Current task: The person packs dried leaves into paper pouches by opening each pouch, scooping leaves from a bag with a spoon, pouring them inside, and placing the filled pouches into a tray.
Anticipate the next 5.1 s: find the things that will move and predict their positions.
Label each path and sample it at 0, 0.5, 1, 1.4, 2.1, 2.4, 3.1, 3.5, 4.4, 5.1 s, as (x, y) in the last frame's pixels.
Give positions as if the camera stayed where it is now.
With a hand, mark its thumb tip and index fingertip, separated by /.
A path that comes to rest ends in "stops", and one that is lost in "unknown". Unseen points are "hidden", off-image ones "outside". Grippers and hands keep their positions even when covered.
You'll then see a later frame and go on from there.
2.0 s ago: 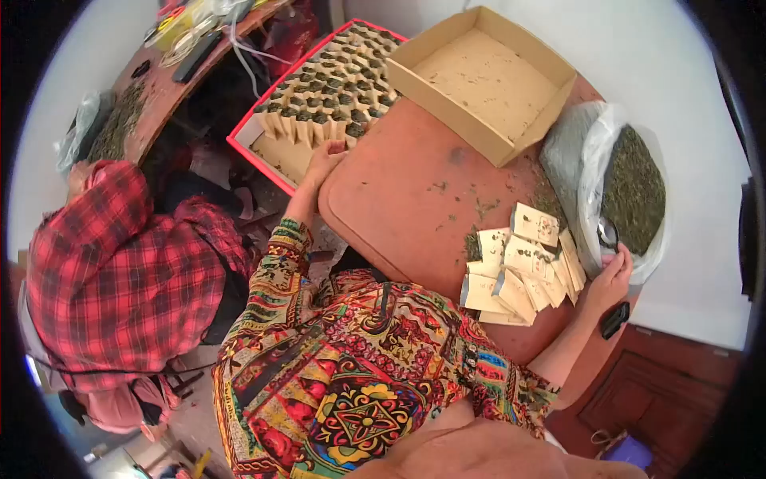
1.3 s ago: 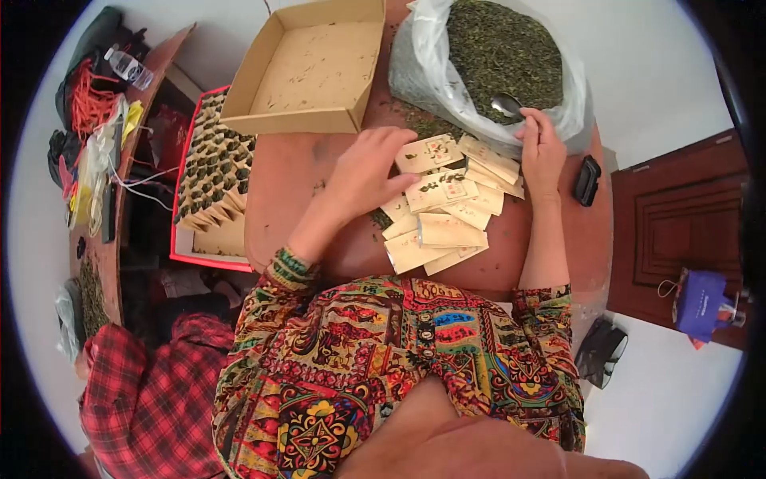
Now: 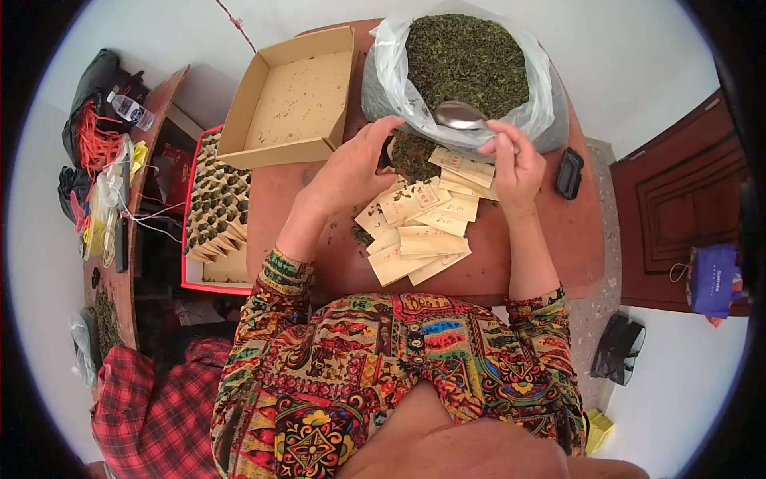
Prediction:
metal spoon: (467, 117) (444, 138) (447, 138) (441, 149) (446, 162) (444, 154) (443, 149) (440, 161) stops
kraft paper pouch: (387, 153) (399, 157) (399, 153) (403, 154) (412, 162) (405, 162) (400, 160) (406, 162) (411, 169) (410, 169)
left hand: (391, 170)/(400, 117) (405, 183)/(394, 143) (401, 171)/(394, 131) (402, 172)/(398, 131) (403, 180)/(405, 146) (401, 179)/(396, 148) (402, 176)/(394, 150) (404, 178)/(398, 149) (410, 186)/(410, 153) (411, 185)/(410, 153)
right hand: (498, 135)/(489, 124) (484, 143)/(470, 134) (482, 147)/(471, 137) (474, 150)/(462, 144) (474, 146)/(461, 153) (479, 147)/(464, 148) (482, 154)/(467, 150) (467, 159)/(457, 162) (479, 149)/(467, 160) (480, 144)/(466, 155)

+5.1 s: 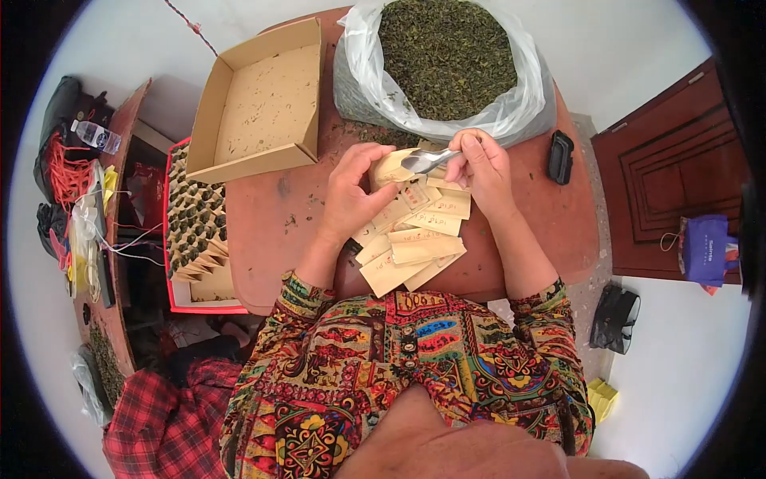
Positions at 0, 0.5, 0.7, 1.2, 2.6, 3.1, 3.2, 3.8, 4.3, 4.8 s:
metal spoon: (427, 160) (428, 157) (420, 173) (454, 116) (467, 83) (415, 117) (409, 118) (463, 81) (463, 104) (462, 95)
kraft paper pouch: (391, 168) (393, 166) (394, 168) (390, 158) (377, 147) stops
left hand: (394, 184)/(390, 151) (398, 183)/(388, 148) (394, 183)/(386, 150) (391, 175)/(380, 142) (380, 166)/(366, 137) stops
right hand: (466, 137)/(452, 149) (470, 143)/(453, 148) (447, 161)/(434, 161) (503, 131)/(484, 124) (489, 67)/(475, 73) (443, 83)/(430, 96) (433, 87)/(421, 99) (492, 68)/(480, 71) (469, 87)/(459, 93) (490, 75)/(476, 84)

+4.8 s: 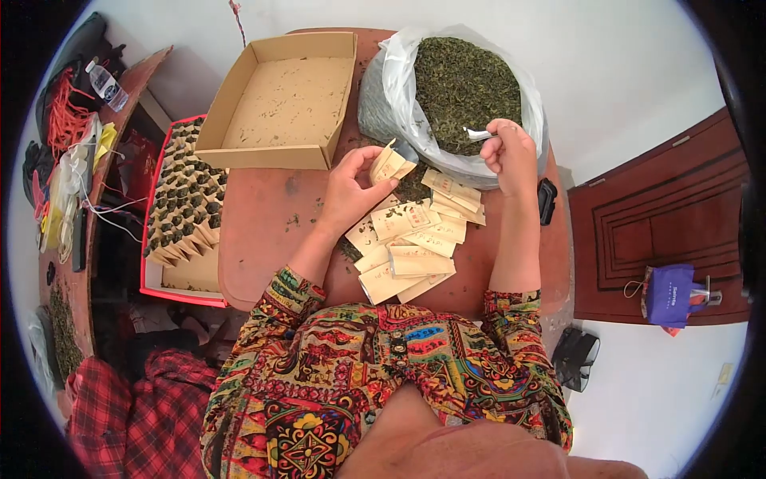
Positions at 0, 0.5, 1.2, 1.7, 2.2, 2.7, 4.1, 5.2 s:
metal spoon: (475, 134) (422, 147) (478, 125) (467, 138) (474, 135) (425, 148) (461, 142) (461, 142)
kraft paper pouch: (391, 165) (391, 164) (390, 165) (389, 164) (387, 163) (390, 164) (318, 174) (214, 236)
left hand: (393, 182)/(385, 155) (395, 180)/(386, 153) (392, 182)/(382, 152) (392, 180)/(382, 153) (390, 179)/(379, 149) (394, 181)/(384, 151) (329, 203)/(309, 162) (226, 239)/(212, 236)
right hand: (502, 122)/(489, 127) (437, 134)/(429, 141) (505, 129)/(495, 123) (483, 132)/(474, 133) (498, 130)/(486, 129) (463, 135)/(449, 139) (478, 137)/(473, 136) (477, 139)/(473, 137)

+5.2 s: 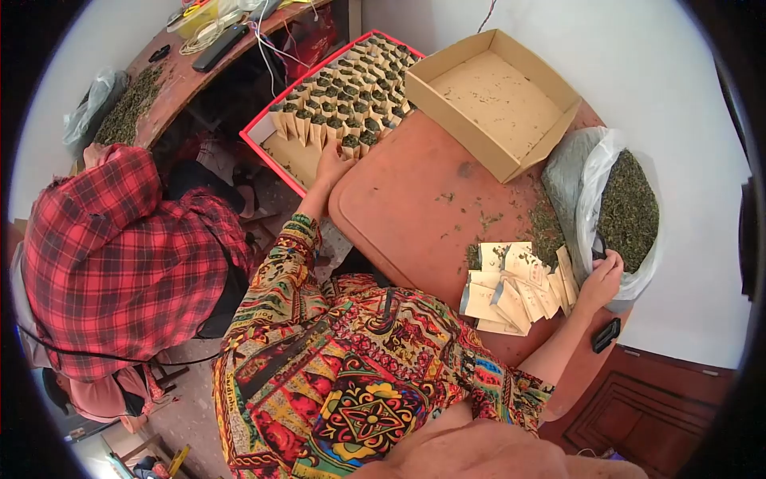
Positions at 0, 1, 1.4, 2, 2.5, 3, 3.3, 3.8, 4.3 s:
kraft paper pouch: (566, 273) (566, 273) (566, 273) (566, 273) (551, 268) (549, 269) (548, 269) (549, 223) (545, 224)
left hand: (358, 159)/(346, 145) (353, 163)/(338, 148) (336, 130)/(328, 113) (561, 292)/(579, 282) (548, 279)/(560, 266) (546, 274)/(569, 262) (543, 274)/(565, 262) (555, 238)/(570, 206) (546, 238)/(563, 211)
right hand: (613, 255)/(609, 250) (610, 255)/(607, 250) (608, 255)/(604, 249) (611, 255)/(607, 250) (609, 254)/(606, 251) (617, 259)/(614, 253) (619, 261)/(617, 253) (634, 275)/(625, 265) (628, 269)/(615, 267)

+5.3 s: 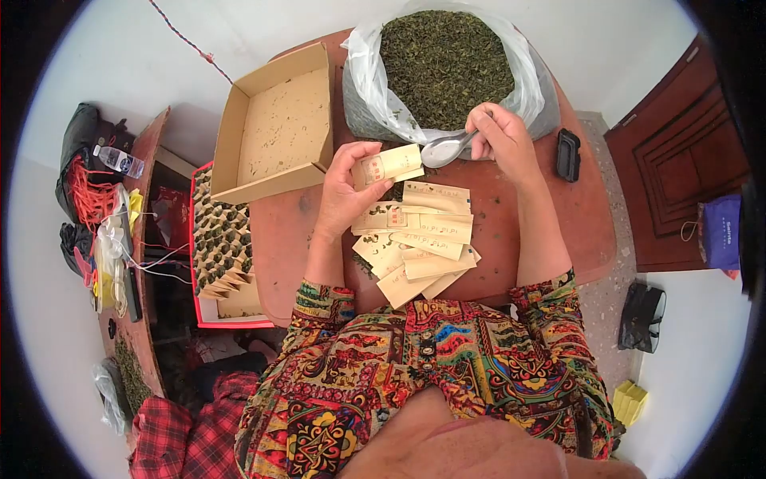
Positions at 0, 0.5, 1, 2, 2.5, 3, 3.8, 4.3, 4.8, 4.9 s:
metal spoon: (449, 147) (451, 151) (449, 149) (429, 156) (431, 158) (424, 155) (402, 161) (400, 162) (410, 161) (412, 157)
left hand: (390, 183)/(377, 149) (390, 185)/(378, 149) (389, 186)/(378, 149) (403, 191)/(391, 153) (397, 193)/(393, 156) (389, 183)/(384, 148) (392, 179)/(379, 148) stops
right hand: (476, 113)/(470, 130) (474, 115)/(469, 133) (476, 113)/(469, 132) (449, 127)/(442, 142) (454, 125)/(443, 139) (450, 130)/(440, 142) (426, 168)/(428, 168) (406, 190)/(418, 181) (427, 166)/(437, 165) (433, 164)/(440, 164)

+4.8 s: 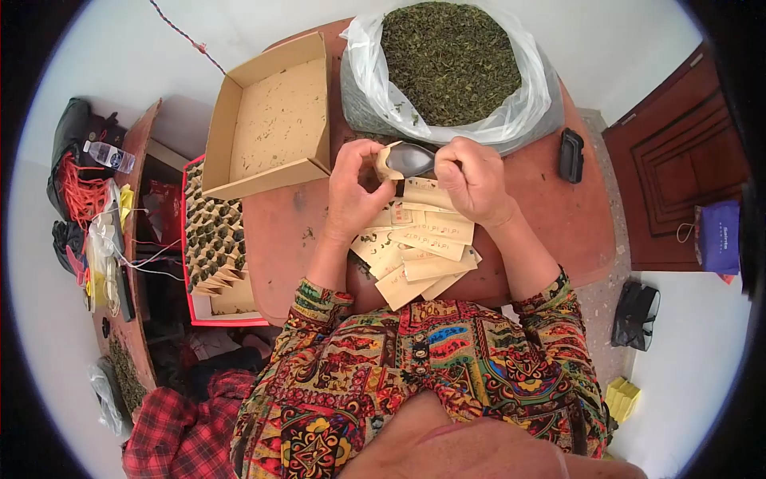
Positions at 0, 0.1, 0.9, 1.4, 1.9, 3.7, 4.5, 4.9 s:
metal spoon: (413, 159) (414, 156) (428, 135) (407, 147) (466, 71) (379, 138) (462, 109) (465, 92)
kraft paper pouch: (388, 163) (387, 162) (386, 157) (385, 161) (386, 150) stops
left hand: (388, 177)/(380, 146) (388, 179)/(378, 148) (386, 173)/(374, 146) (388, 174)/(376, 148) (389, 170)/(375, 145) (381, 168)/(364, 143) stops
right hand: (430, 166)/(440, 164) (437, 163)/(444, 163) (465, 146)/(460, 146) (445, 155)/(440, 152) (486, 66)/(476, 61) (394, 124)/(393, 121) (474, 84)/(463, 92) (490, 72)/(477, 79)

